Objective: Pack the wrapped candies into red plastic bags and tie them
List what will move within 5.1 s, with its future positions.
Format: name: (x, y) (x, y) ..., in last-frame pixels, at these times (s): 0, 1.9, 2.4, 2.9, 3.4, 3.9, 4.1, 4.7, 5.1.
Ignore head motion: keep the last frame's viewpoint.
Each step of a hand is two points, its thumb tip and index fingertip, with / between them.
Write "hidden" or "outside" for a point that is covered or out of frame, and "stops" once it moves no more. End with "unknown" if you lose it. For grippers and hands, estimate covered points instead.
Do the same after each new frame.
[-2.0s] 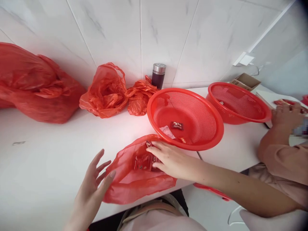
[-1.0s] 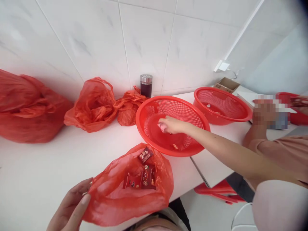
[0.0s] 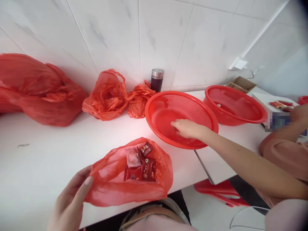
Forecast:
red plastic bag: (131, 175) (93, 190) (95, 176) (101, 150) (69, 163) (95, 160) (89, 168) (102, 159) (121, 158)
pink and dark red wrapped candies: (135, 157) (122, 190) hidden hidden hidden hidden hidden hidden hidden
right hand: (178, 132)/(175, 133) (186, 121)/(182, 130) (160, 91)/(148, 81) (66, 92)/(51, 41) (109, 158)/(113, 157) (131, 133)/(128, 124) (112, 115)/(108, 111) (116, 129)/(102, 121) (113, 137)/(106, 137)

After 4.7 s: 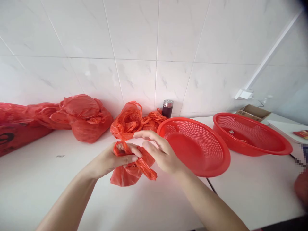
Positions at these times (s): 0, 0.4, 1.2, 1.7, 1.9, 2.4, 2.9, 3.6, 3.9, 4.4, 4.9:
red plastic bag: (130, 167) (137, 173) (122, 178) (134, 176) (135, 168) (135, 174) (136, 166) (139, 169) (142, 171) (142, 171) (135, 168)
left hand: (138, 156)/(139, 161) (126, 153)/(132, 146) (105, 173)/(110, 168) (124, 160)/(123, 170) (128, 156)/(124, 159) (126, 155)/(128, 159) (127, 153)/(126, 162) (131, 155)/(129, 163) (140, 158)/(137, 154) (136, 154)/(140, 154) (114, 171)/(120, 173)
right hand: (142, 146)/(134, 141) (134, 153)/(129, 153) (133, 155)/(132, 151) (140, 155)/(139, 157) (142, 151)/(142, 152) (141, 150)/(141, 148) (148, 142)/(147, 145) (150, 158)/(146, 149) (143, 153)/(146, 145) (149, 142)/(147, 141) (153, 136)/(152, 137)

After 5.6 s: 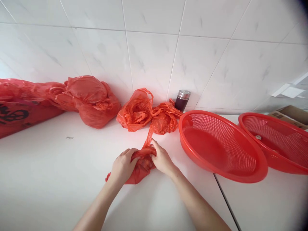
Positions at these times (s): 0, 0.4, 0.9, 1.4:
red plastic bag: (141, 166) (146, 164) (139, 160) (142, 174)
left hand: (137, 156)/(140, 154) (144, 161)/(145, 155) (136, 158)/(138, 162) (144, 169)/(149, 162)
right hand: (152, 155)/(149, 139) (149, 144)/(145, 138) (131, 163)/(137, 138) (151, 164)/(143, 163)

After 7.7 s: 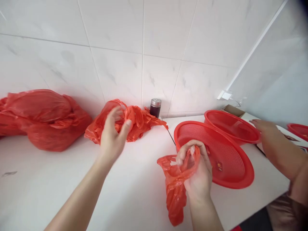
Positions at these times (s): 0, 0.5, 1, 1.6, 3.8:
red plastic bag: (176, 183) (165, 193) (130, 168) (137, 188) (130, 190)
right hand: (189, 147)/(186, 150) (144, 200)/(133, 205) (156, 168)/(152, 166) (154, 159)/(146, 143) (128, 193)/(128, 188)

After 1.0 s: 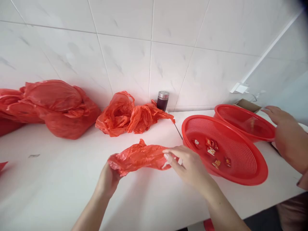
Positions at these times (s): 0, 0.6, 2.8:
red plastic bag: (140, 158) (145, 177) (139, 178)
right hand: (165, 159)/(160, 158) (161, 151)/(154, 135) (137, 180)/(137, 176)

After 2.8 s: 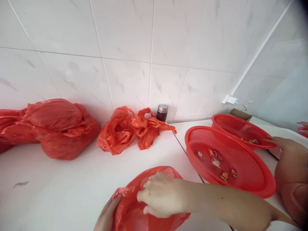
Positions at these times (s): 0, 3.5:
red plastic bag: (147, 202) (166, 201)
handful of red and gold wrapped candies: (215, 157) (199, 147)
left hand: (123, 193)/(127, 193) (139, 198)/(140, 195)
right hand: (145, 206)/(144, 200) (197, 160)/(193, 152)

